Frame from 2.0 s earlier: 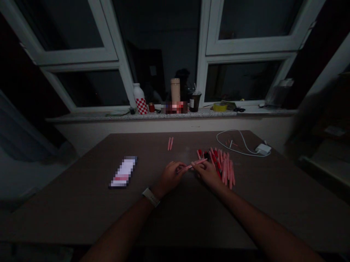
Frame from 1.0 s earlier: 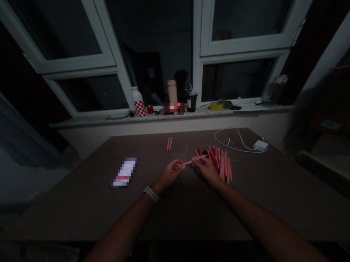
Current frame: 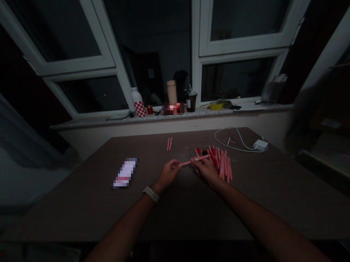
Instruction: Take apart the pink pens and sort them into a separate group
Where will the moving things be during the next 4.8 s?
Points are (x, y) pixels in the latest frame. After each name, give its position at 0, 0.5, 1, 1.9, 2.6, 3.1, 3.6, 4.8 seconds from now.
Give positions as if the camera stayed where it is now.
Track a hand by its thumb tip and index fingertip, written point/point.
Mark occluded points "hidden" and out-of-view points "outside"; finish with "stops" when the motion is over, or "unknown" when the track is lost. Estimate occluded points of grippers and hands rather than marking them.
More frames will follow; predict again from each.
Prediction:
left hand: (183, 165)/(181, 166) (183, 165)/(182, 167) (184, 165)/(184, 167) (184, 166)/(183, 165) (182, 163)/(182, 169) (179, 160)/(180, 173) (180, 161)/(179, 166) (176, 158)/(174, 171)
right hand: (191, 159)/(192, 164) (190, 161)/(188, 163) (189, 161)/(188, 163) (189, 162)/(187, 163) (189, 162)/(187, 163) (189, 162)/(188, 163) (195, 157)/(195, 161) (197, 157)/(197, 156)

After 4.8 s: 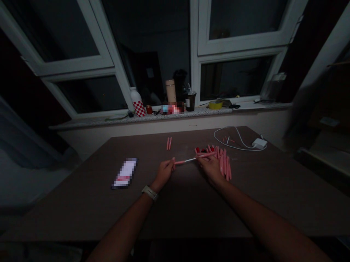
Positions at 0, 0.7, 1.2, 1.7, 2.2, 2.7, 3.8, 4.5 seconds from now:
pink pen front section with cap: (206, 155) (209, 153) (206, 154) (205, 156) (202, 158) hidden (194, 164) (195, 161)
white pen refill: (190, 160) (191, 158) (190, 160) (187, 161) (186, 165) (187, 166) (184, 169) (182, 170)
left hand: (175, 158)/(174, 170) (173, 159)/(173, 159) (174, 160)/(174, 160) (173, 165)/(173, 164) (182, 167)/(182, 166) (181, 170)/(180, 169) stops

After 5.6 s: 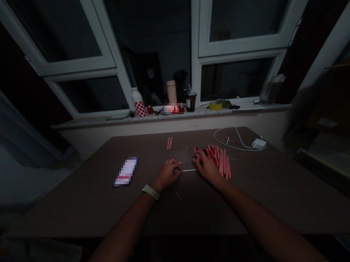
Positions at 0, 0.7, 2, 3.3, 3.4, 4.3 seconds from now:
left hand: (181, 171)/(181, 170) (179, 226)/(176, 211) (181, 163)/(181, 165) (183, 166)/(182, 166) stops
right hand: (196, 160)/(195, 153) (196, 161)/(195, 153) (200, 160)/(198, 151) (196, 158)/(198, 152) (198, 155)/(200, 154) (198, 175)/(199, 175)

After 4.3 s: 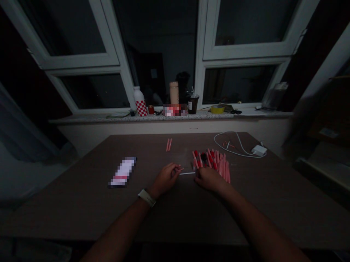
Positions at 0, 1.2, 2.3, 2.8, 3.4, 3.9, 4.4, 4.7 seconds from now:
pink pen front section with cap: (195, 167) (194, 166) (195, 163) (196, 164) (192, 164) (193, 165) (187, 169) (185, 167)
left hand: (181, 171)/(181, 170) (183, 172)/(184, 171) (182, 171)/(182, 169) (182, 171)/(183, 171) (179, 167)/(179, 166) (180, 167)/(179, 167) (179, 166)/(178, 165) (181, 169)/(182, 161)
right hand: (197, 179)/(198, 179) (189, 168)/(189, 168) (192, 162)/(194, 166) (193, 166)/(194, 163) (192, 164)/(191, 164) (189, 166)/(189, 165) (185, 171)/(186, 170) (184, 173)/(186, 171)

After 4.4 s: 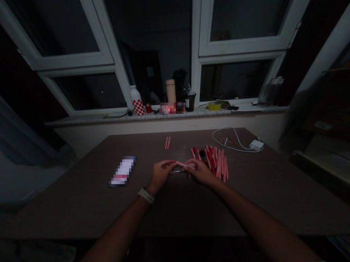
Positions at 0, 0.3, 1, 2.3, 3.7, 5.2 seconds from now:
pink pen front section with cap: (186, 166) (184, 164) (193, 162) (194, 164) (196, 160) (191, 167)
white pen refill: (179, 172) (179, 172) (179, 172) (186, 167) (179, 159) (181, 164)
left hand: (177, 164)/(177, 162) (180, 167)/(180, 159) (172, 167)/(173, 163) (170, 164)/(170, 162) (172, 161)/(173, 159) (176, 162)/(175, 160)
right hand: (184, 168)/(185, 167) (183, 170)/(184, 168) (190, 159)/(195, 159) (194, 165)/(194, 166) (194, 162)/(193, 162) (189, 167)/(186, 169)

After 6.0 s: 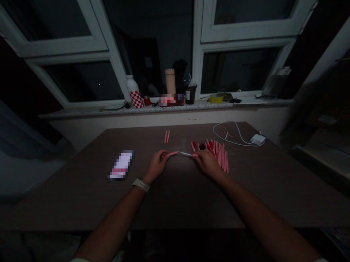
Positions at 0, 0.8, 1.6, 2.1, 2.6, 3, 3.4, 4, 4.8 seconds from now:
pink pen barrel: (171, 154) (172, 153) (179, 162) (180, 161) (176, 157) stops
white pen refill: (185, 154) (186, 153) (188, 161) (188, 161) (188, 155) stops
left hand: (170, 154)/(170, 154) (169, 153)/(169, 152) (178, 162)/(178, 161) (178, 162)/(179, 160) (176, 158)/(176, 157) (173, 155)/(174, 154) stops
right hand: (195, 157)/(192, 158) (195, 156)/(192, 157) (190, 161)/(187, 160) (191, 161)/(187, 160) (189, 158)/(188, 153) (193, 153)/(193, 148) (192, 155)/(191, 152) (192, 154)/(192, 154) (193, 155)/(191, 151)

